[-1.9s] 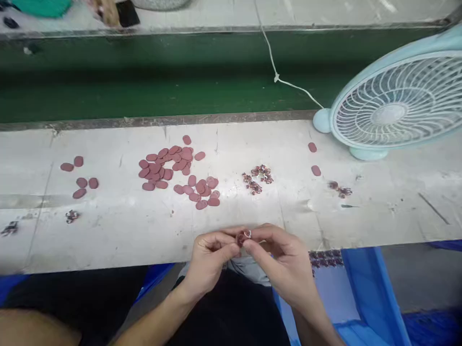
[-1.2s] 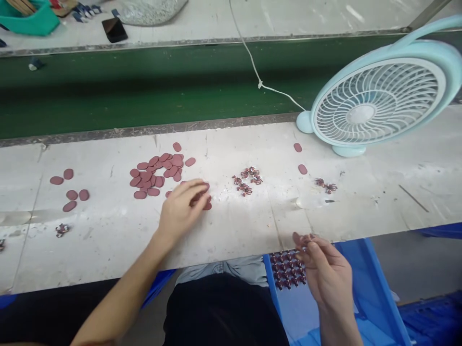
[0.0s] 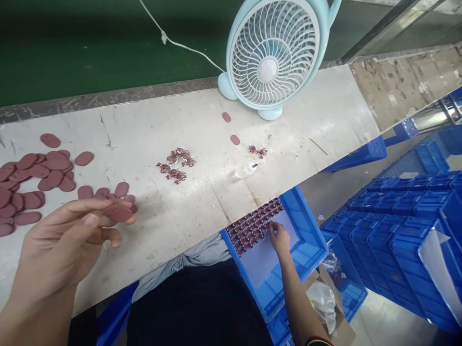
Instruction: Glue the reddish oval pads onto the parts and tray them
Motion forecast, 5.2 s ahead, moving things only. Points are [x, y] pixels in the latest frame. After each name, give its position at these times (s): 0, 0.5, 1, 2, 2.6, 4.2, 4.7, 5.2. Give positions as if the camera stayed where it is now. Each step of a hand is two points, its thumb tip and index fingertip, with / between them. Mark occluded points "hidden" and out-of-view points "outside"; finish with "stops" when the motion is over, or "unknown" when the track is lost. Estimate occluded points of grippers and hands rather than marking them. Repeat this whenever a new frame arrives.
reddish oval pad: [118, 212] [147, 241] [156, 242] [173, 245] [166, 253] [158, 252] [157, 251] [154, 252]
left hand: [112, 211]/[113, 204] [142, 243]/[138, 239] [173, 240]/[174, 216] [169, 241]/[188, 236] [169, 265]/[168, 238] [158, 262]/[156, 241] [156, 261]/[156, 241] [155, 261]/[152, 241]
right hand: [271, 224]/[272, 221] [277, 210]/[275, 210] [169, 257]/[161, 243] [181, 238]/[171, 240] [257, 164]/[236, 159] unknown

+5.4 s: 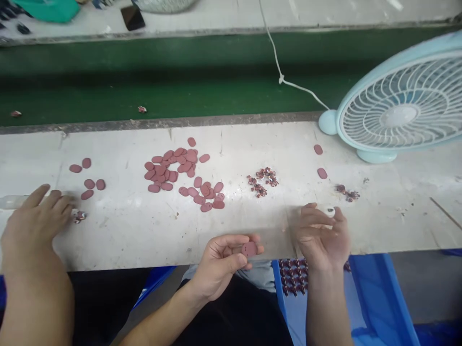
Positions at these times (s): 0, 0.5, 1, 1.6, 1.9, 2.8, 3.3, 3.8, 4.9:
reddish oval pad: [249, 249] [212, 233] [198, 248] [234, 238] [245, 245] [250, 245] [262, 243] [380, 291] [337, 281]
small metal ring part: [142, 110] [142, 110] [154, 103] [239, 237] [249, 242] [253, 242] [264, 239] [380, 290] [336, 281]
left hand: [249, 259]/[247, 241] [211, 238]/[214, 226] [183, 234]/[187, 221] [227, 241]/[228, 233] [240, 251]/[240, 242] [246, 251]/[246, 257] [249, 245]/[250, 241] [217, 195]/[221, 187] unknown
right hand: [349, 225]/[335, 214] [217, 162]/[217, 174] [141, 96]/[149, 92] [239, 246]/[236, 237] [249, 246]/[244, 242] [255, 248]/[251, 244] [268, 242]/[264, 237] [391, 294]/[384, 288] [333, 278]/[338, 277]

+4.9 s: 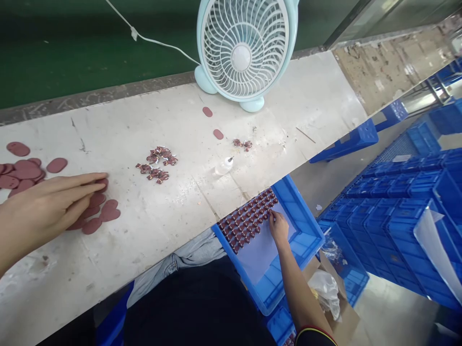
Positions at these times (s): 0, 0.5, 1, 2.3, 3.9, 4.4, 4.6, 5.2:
clear plastic glue bottle: [222, 167] [222, 167] [222, 167] [215, 181] hidden [198, 234] [207, 209] [221, 171]
reddish oval pad: hidden hidden [97, 184] [101, 237] [128, 247] [132, 247] [132, 247] [114, 249]
right hand: [268, 215]/[271, 211] [264, 220]/[266, 216] [264, 217]/[267, 214] [212, 168]/[193, 173] unknown

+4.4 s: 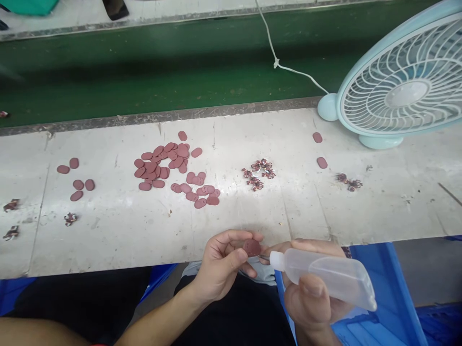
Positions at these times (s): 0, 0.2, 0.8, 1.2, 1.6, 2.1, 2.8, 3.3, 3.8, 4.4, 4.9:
clear plastic glue bottle: [326, 275] [323, 248] [316, 202] stops
reddish oval pad: [252, 247] [252, 247] [242, 242] [226, 233] [215, 233] [220, 233] [238, 243] [241, 244] [252, 242] [342, 278] [326, 285]
small metal ring part: hidden hidden hidden [255, 185] [260, 189] [254, 223] [239, 241] [241, 241] [254, 241] [345, 277] [329, 286]
reddish oval pad: hidden hidden hidden hidden hidden hidden hidden hidden hidden [209, 192] [208, 203]
left hand: [247, 250]/[251, 236] [249, 252]/[253, 237] [240, 247]/[240, 232] [222, 237]/[224, 224] [211, 235]/[214, 223] [219, 239]/[219, 226] [238, 255]/[233, 254] [240, 253]/[237, 255] [248, 256]/[246, 250] [210, 194]/[212, 192] unknown

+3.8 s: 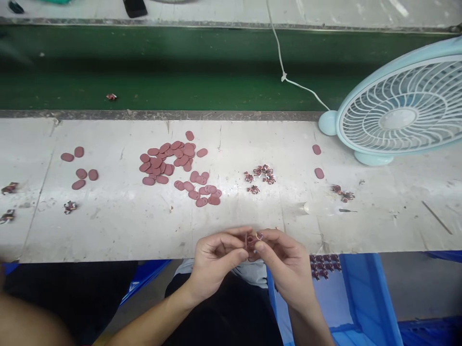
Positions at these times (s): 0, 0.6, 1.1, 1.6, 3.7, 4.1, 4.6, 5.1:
clear plastic glue bottle: [310, 208] [310, 208] [310, 208] [310, 208] [309, 270] [314, 275] [317, 212] [315, 209]
reddish oval pad: [251, 241] [331, 284] [315, 291] [317, 290] hidden hidden hidden hidden
small metal ring part: [256, 239] [334, 283] [318, 292] [319, 291] hidden hidden hidden hidden
reddish oval pad: hidden [211, 192] [211, 201] [210, 213] [251, 249] [252, 249] [244, 241] [220, 228]
left hand: [247, 255]/[245, 248] [213, 193]/[214, 192] unknown
right hand: [257, 244]/[255, 239] [336, 285]/[336, 282] [314, 290]/[315, 287] [319, 285]/[320, 282] [292, 265]/[296, 242] [297, 271]/[301, 250] [336, 213]/[319, 202] [244, 105]/[242, 104]

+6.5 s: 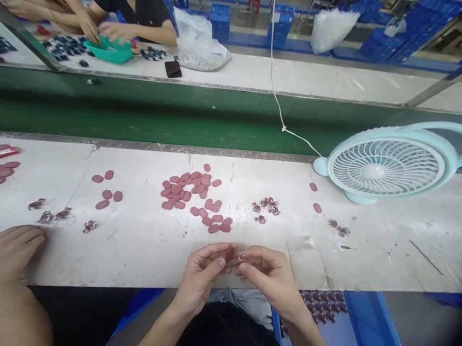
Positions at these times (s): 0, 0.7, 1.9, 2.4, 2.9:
reddish oval pad: [229, 254] [249, 267] [344, 339] [329, 339] hidden
small metal ring part: [241, 258] [255, 263] [346, 337] [332, 339] hidden
left hand: [226, 256]/[229, 246] [247, 272]/[245, 276] [231, 233]/[231, 226] unknown
right hand: [238, 274]/[238, 261] [253, 272]/[252, 266] [347, 336]/[347, 336] [325, 332]/[327, 330] [349, 321]/[346, 320]

